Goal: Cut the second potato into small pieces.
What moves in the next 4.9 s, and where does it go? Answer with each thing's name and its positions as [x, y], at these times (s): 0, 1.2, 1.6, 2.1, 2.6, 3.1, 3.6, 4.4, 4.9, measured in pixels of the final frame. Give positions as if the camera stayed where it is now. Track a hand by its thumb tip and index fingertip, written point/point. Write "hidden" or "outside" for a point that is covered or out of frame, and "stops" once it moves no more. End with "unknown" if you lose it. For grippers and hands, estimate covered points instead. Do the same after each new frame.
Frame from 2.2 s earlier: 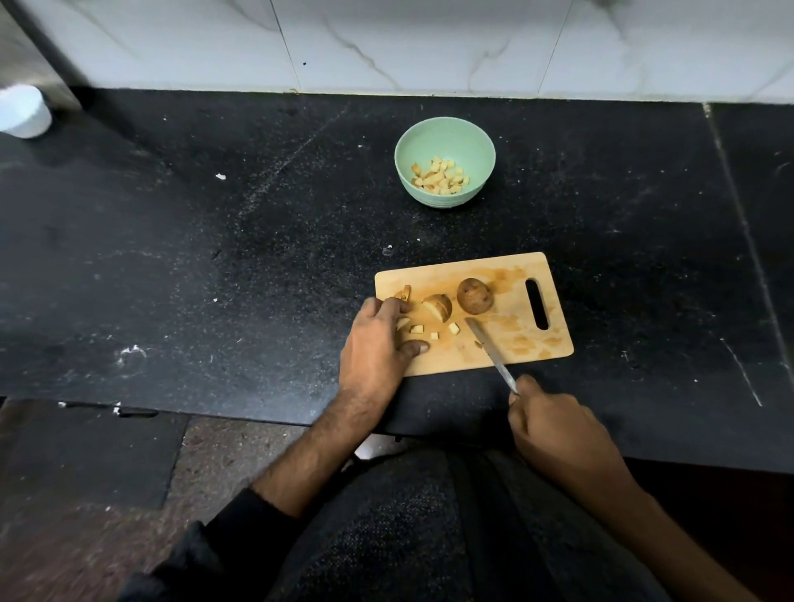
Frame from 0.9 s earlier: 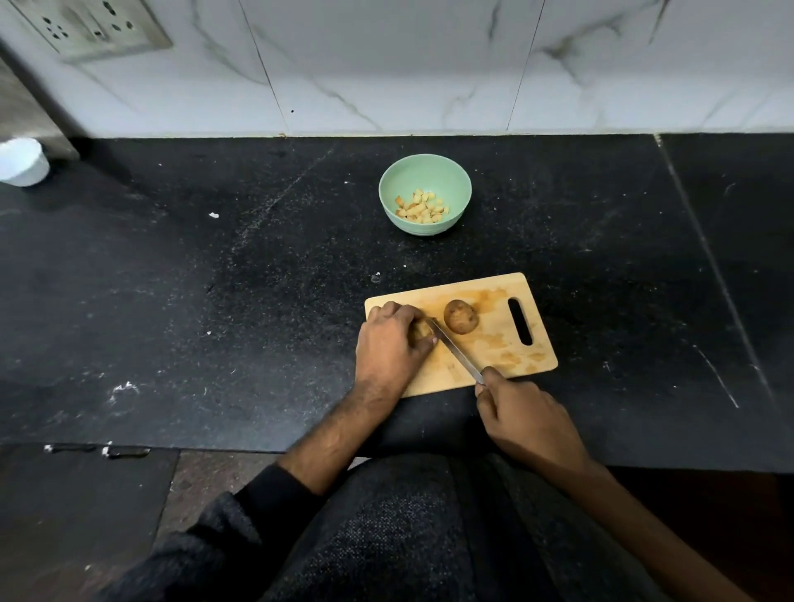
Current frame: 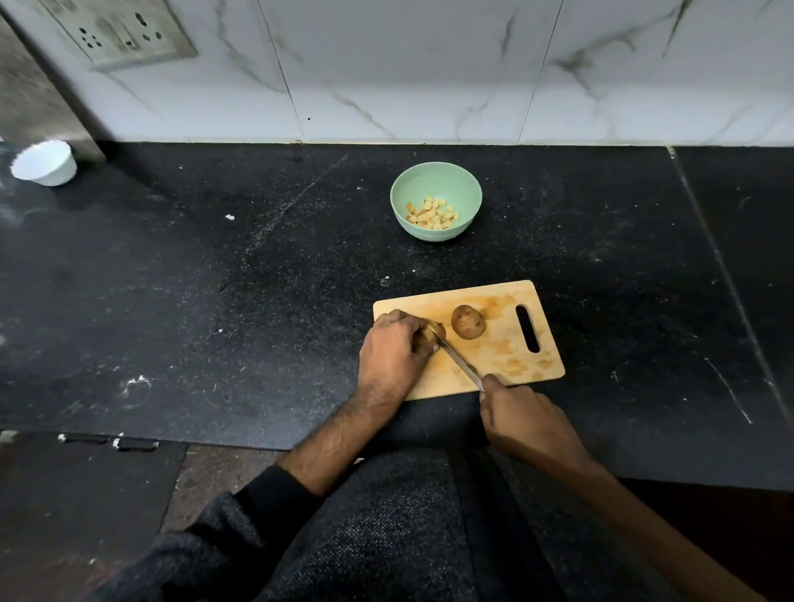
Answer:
kitchen knife: [460, 361] [471, 373] [478, 368] [469, 371] [467, 368] [465, 374] [461, 366] [459, 379] [464, 372]
left hand: [434, 343]/[425, 320] [442, 350]/[429, 343] [429, 325]/[429, 326] [440, 350]/[427, 334] [440, 348]/[428, 334] [441, 351]/[428, 341] [443, 354]/[421, 347] [432, 355]/[422, 352] [439, 359]/[424, 343]
right hand: [480, 389]/[481, 389] [492, 398]/[495, 403] [496, 396]/[502, 405] [485, 404]/[483, 403] [483, 387]/[492, 402] [479, 398]/[486, 409] [477, 392]/[485, 406] [475, 404]/[478, 413] [479, 401]/[489, 417]

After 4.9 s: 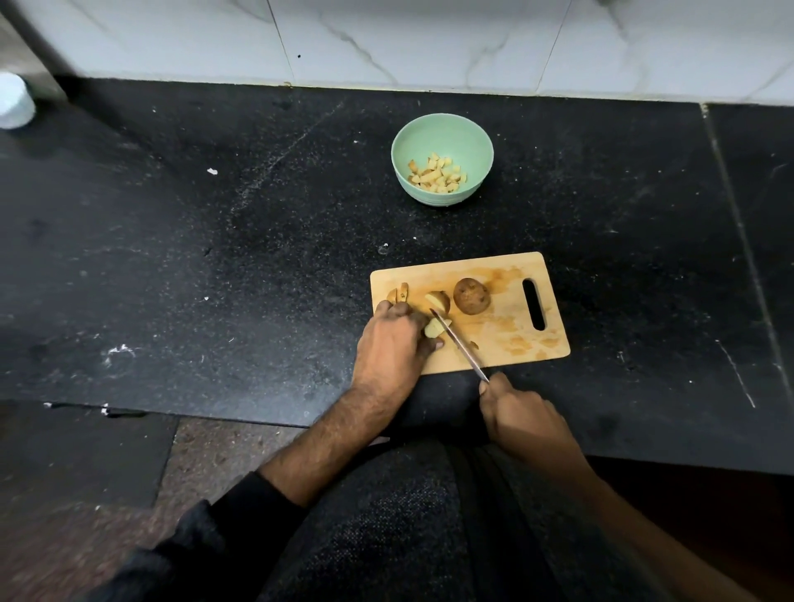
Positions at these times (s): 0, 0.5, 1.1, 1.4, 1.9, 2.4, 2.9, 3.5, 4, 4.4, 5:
kitchen knife: [465, 350] [455, 357] [455, 362] [464, 369] [484, 348] [482, 352] [471, 353] [469, 356] [466, 362] [482, 382] [478, 361]
potato slice: [434, 328] [437, 326] [437, 327] [438, 327] [440, 327] [454, 328] [451, 331] [450, 330] [452, 327] [452, 329] [446, 333]
left hand: [439, 336]/[423, 318] [429, 337]/[417, 324] [427, 335]/[416, 327] [427, 334]/[417, 325] [430, 330]/[455, 305] [459, 334]/[448, 307] [455, 338]/[443, 315] [453, 334]/[445, 325] [445, 333]/[443, 322] [448, 333]/[440, 326] [439, 339]/[437, 318]
right hand: [480, 382]/[490, 397] [472, 379]/[479, 394] [478, 406]/[477, 404] [486, 410]/[497, 419] [495, 383]/[500, 403] [492, 385]/[499, 407] [480, 383]/[488, 399] [479, 389]/[486, 406] [475, 396]/[480, 402] [495, 423]/[510, 433] [488, 386]/[499, 406]

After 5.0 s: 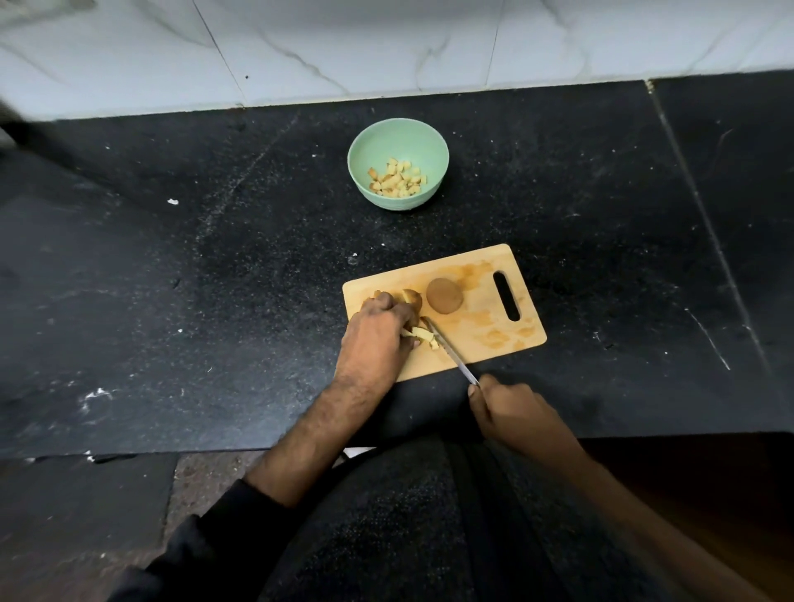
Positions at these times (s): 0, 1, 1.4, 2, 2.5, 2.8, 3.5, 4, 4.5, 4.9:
kitchen knife: [457, 359] [441, 320] [443, 315] [446, 313] [443, 310] [439, 313] [450, 328] [463, 327] [485, 341] [474, 337]
potato slice: hidden hidden hidden hidden hidden hidden [417, 289] [424, 306] [444, 311] [441, 311]
left hand: [417, 342]/[412, 321] [405, 322]/[398, 313] [415, 303]/[398, 304] [428, 298]/[410, 279] [421, 303]/[403, 290] [420, 302]/[405, 287] [408, 291]/[397, 292] [422, 291]/[415, 300] [454, 299]/[442, 299] [448, 311]/[440, 297]
right hand: [469, 382]/[483, 401] [453, 346]/[461, 360] [455, 341]/[463, 353] [455, 338]/[462, 350] [454, 338]/[458, 349] [452, 340]/[459, 349] [470, 364]/[478, 369] [474, 354]/[483, 368] [496, 370]/[509, 388] [485, 364]/[494, 376]

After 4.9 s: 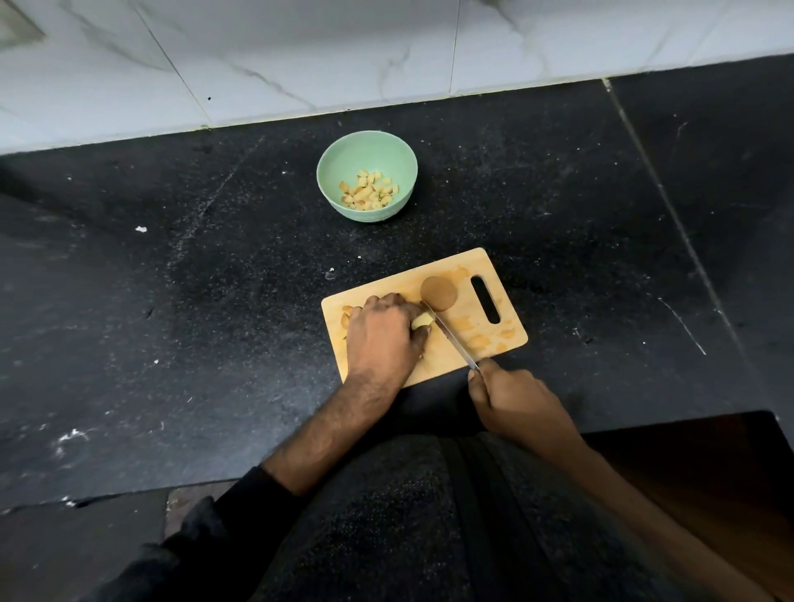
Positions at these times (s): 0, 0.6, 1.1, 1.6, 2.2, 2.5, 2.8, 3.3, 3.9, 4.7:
kitchen knife: [457, 344] [452, 344] [457, 354] [446, 347] [442, 347] [452, 360] [446, 353] [441, 357] [463, 343] [460, 346]
left hand: [429, 320]/[420, 306] [424, 325]/[417, 313] [426, 322]/[414, 312] [421, 330]/[410, 326] [417, 327]/[408, 322] [416, 325]/[407, 322] [416, 326]/[401, 327] [409, 329]/[403, 325] [413, 335]/[407, 312] [438, 333]/[424, 322]
right hand: [469, 371]/[479, 381] [471, 370]/[477, 382] [483, 400]/[484, 396] [461, 373]/[473, 384] [465, 385]/[468, 385] [474, 393]/[484, 402] [460, 379]/[476, 390] [457, 385]/[467, 393] [475, 376]/[485, 392] [471, 375]/[483, 391]

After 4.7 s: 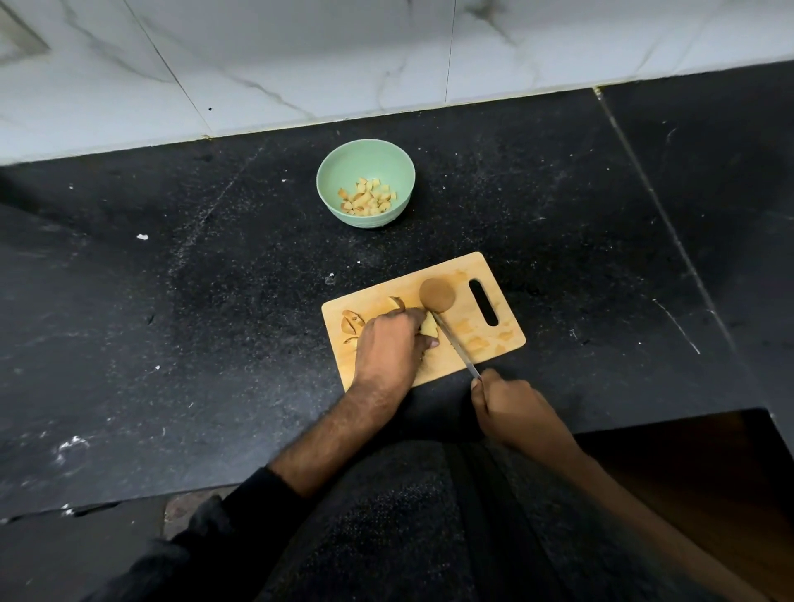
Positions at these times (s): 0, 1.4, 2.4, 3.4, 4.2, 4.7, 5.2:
kitchen knife: [459, 349] [441, 351] [467, 365] [461, 352] [433, 345] [439, 328] [429, 324]
left hand: [438, 336]/[423, 325] [420, 328]/[414, 319] [416, 334]/[404, 322] [434, 335]/[417, 324] [373, 298]/[377, 290] [404, 307]/[394, 303] [398, 304]/[403, 306]
right hand: [471, 377]/[482, 392] [453, 381]/[460, 383] [477, 403]/[494, 414] [477, 381]/[487, 400] [454, 366]/[463, 375] [454, 354]/[464, 368] [440, 353]/[449, 360]

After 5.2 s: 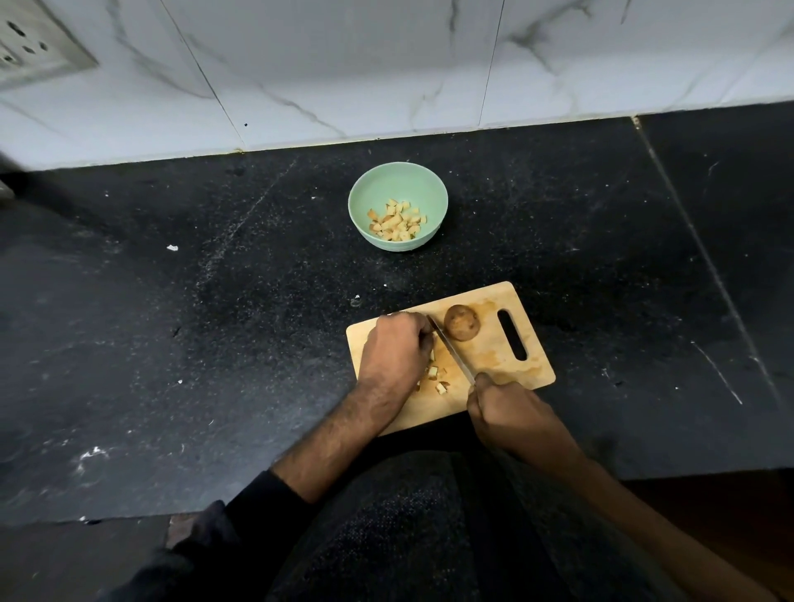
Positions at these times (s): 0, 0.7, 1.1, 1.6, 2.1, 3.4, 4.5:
left hand: [425, 332]/[429, 334] [420, 341]/[426, 341] [414, 343]/[427, 343] [442, 351]/[444, 330] [442, 347]/[437, 345] [442, 341]/[443, 340] [441, 340]/[443, 335]
right hand: [466, 387]/[475, 395] [470, 387]/[478, 396] [467, 390]/[472, 398] [472, 383]/[481, 397] [464, 387]/[475, 398] [478, 396]/[483, 391] [475, 408]/[481, 408]

